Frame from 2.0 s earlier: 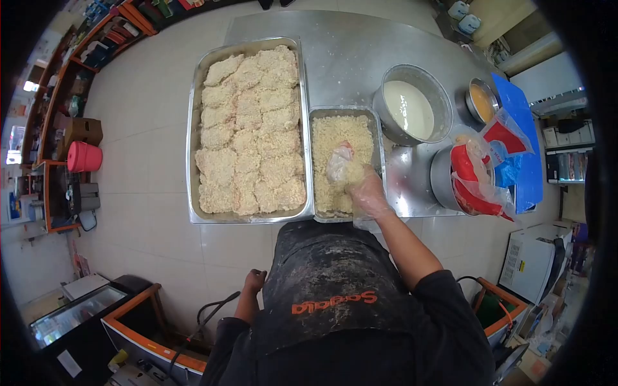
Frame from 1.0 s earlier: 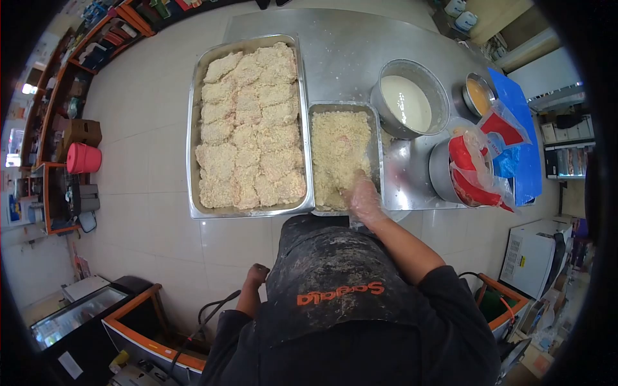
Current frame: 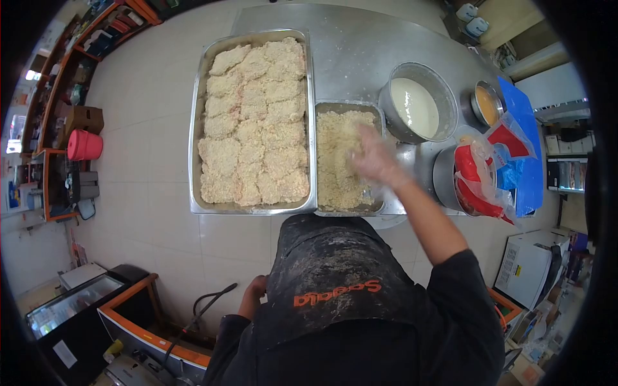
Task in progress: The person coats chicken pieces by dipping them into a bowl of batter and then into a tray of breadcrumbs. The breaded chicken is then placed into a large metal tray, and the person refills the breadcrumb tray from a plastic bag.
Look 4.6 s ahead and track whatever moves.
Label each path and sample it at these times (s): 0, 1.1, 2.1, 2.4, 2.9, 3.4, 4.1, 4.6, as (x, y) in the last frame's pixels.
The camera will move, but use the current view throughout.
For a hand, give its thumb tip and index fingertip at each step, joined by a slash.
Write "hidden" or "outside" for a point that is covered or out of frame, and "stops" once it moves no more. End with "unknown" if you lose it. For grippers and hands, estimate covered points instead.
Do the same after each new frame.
flat breaded chicken piece: hidden hidden (358, 153) (353, 155) (343, 145) (350, 137) stops
left hand: (272, 280)/(273, 282) (272, 267)/(271, 271) (269, 273)/(268, 275) (267, 265)/(267, 270) (268, 267)/(267, 271) (273, 279)/(273, 278) (269, 267)/(269, 270) (277, 281)/(273, 280)
right hand: (350, 151)/(360, 126) (339, 180)/(368, 157) (335, 163)/(354, 133) (332, 180)/(348, 141) (352, 149)/(345, 139) (353, 162)/(367, 139) (356, 142)/(368, 123) (326, 147)/(339, 118)

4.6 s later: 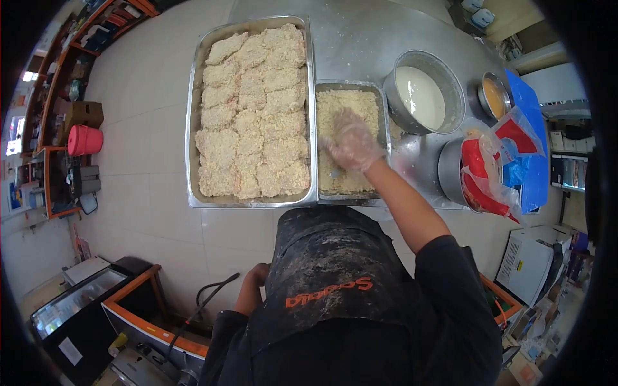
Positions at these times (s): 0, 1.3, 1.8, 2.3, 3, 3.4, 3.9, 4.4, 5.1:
flat breaded chicken piece: (349, 125) (352, 124) (349, 126) (347, 129) (349, 110) (352, 140) (352, 146) (312, 60) (264, 39)
left hand: (278, 274)/(274, 272) (280, 276)/(279, 276) (281, 278)/(280, 280) (281, 282)/(278, 285) (273, 280)/(278, 273) (279, 288)/(282, 280) (273, 281)/(277, 270) (282, 287)/(284, 277) (284, 280)/(287, 279)
right hand: (327, 137)/(341, 107) (347, 163)/(362, 149) (386, 114)/(381, 103) (329, 142)/(339, 111) (361, 119)/(348, 108) (362, 139)/(359, 121) (356, 145)/(359, 138) (314, 53)/(315, 51) (267, 48)/(268, 34)

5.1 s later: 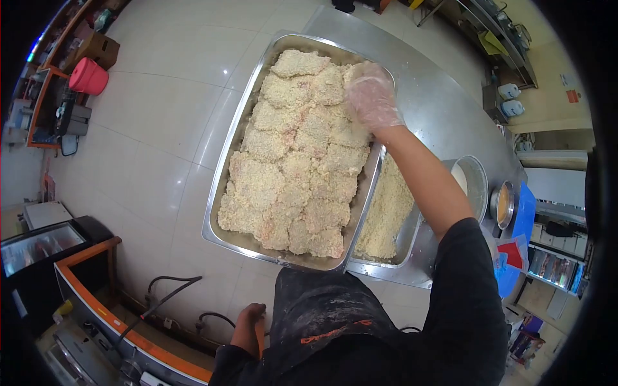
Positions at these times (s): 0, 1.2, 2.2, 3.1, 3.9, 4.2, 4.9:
flat breaded chicken piece: (353, 81) (374, 86) stops
narrow chicken piece: hidden hidden hidden hidden (488, 266) (511, 278) (498, 279)
left hand: (262, 312)/(264, 310) (297, 293)/(291, 291) (334, 326)/(330, 322) (332, 317)/(327, 317) (356, 356)/(356, 349) (340, 336)/(336, 331) (374, 357)/(371, 351)
right hand: (351, 93)/(357, 76) (501, 294)/(498, 288) (466, 252)/(464, 247) (473, 254)/(472, 252) (486, 271)/(487, 263) (517, 271)/(513, 266) (495, 288)/(492, 276)

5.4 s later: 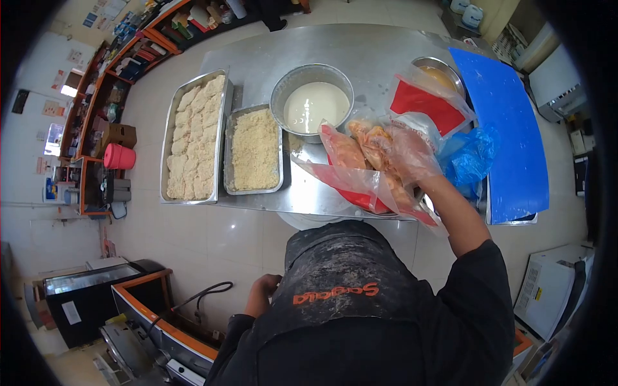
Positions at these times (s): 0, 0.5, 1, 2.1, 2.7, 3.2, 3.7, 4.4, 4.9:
narrow chicken piece: (383, 147) (398, 160) (395, 163) (401, 165) (374, 92) (288, 101) (313, 107) (311, 108) (293, 88)
left hand: (286, 287)/(288, 284) (280, 292)/(276, 289) (284, 292)/(284, 286) (283, 286)/(285, 282) (279, 286)/(282, 281) (256, 275)/(261, 283) (243, 271)/(246, 278) (225, 263)/(228, 262) (225, 252)/(231, 253)
right hand: (378, 139)/(384, 140) (394, 144)/(403, 153) (390, 162)/(390, 155) (414, 170)/(413, 163) (374, 75)/(378, 84) (282, 92)/(292, 91) (316, 95)/(324, 90) (305, 103)/(309, 101) (290, 69)/(300, 70)

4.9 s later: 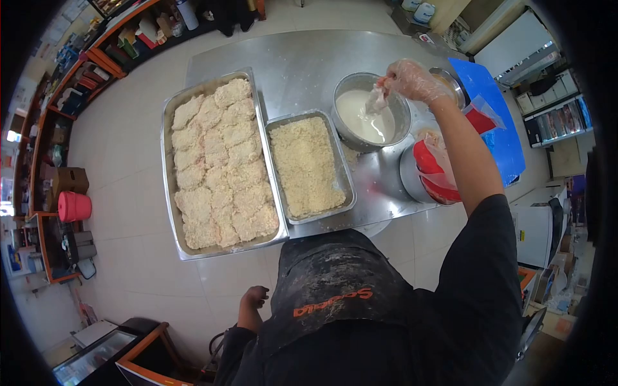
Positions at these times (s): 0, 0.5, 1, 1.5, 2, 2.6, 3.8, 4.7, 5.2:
narrow chicken piece: (377, 98) (373, 102) (362, 103) (302, 171) (304, 177) (304, 177) (304, 177) hidden hidden
left hand: (265, 291)/(269, 290) (264, 299)/(265, 300) (273, 295)/(274, 297) (265, 297)/(268, 299) (269, 301)/(272, 297) (271, 306)/(275, 302) (268, 307)/(270, 304) (257, 292)/(258, 297) (272, 312)/(276, 311)
right hand: (388, 80)/(394, 82) (384, 89)/(389, 91) (372, 88)/(378, 90) (322, 188)/(325, 184) (281, 164)/(279, 126) (290, 159)/(294, 154) (311, 163)/(302, 149) (301, 181)/(306, 144) (285, 149)/(280, 136)

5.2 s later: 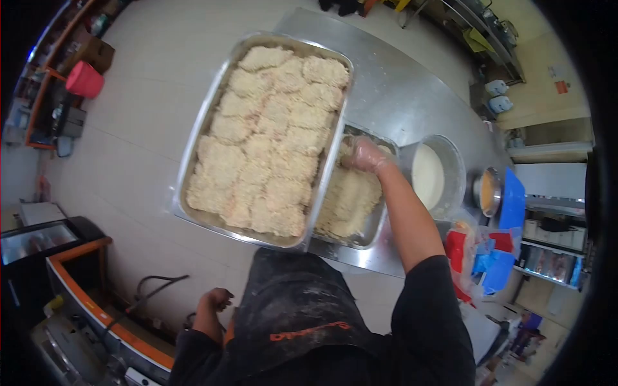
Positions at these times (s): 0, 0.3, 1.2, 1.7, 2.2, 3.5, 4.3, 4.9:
left hand: (231, 298)/(234, 298) (231, 296)/(237, 295) (226, 290)/(230, 281) (229, 287)/(233, 278) (224, 286)/(228, 278) (231, 279)/(236, 276) (236, 281)/(240, 280) (225, 292)/(231, 287)
right hand: (343, 162)/(344, 145) (359, 201)/(380, 168) (355, 199)/(373, 180) (340, 189)/(360, 171) (336, 183)/(359, 161) (375, 198)/(373, 187) (333, 223)/(365, 202) (373, 188)/(375, 167)

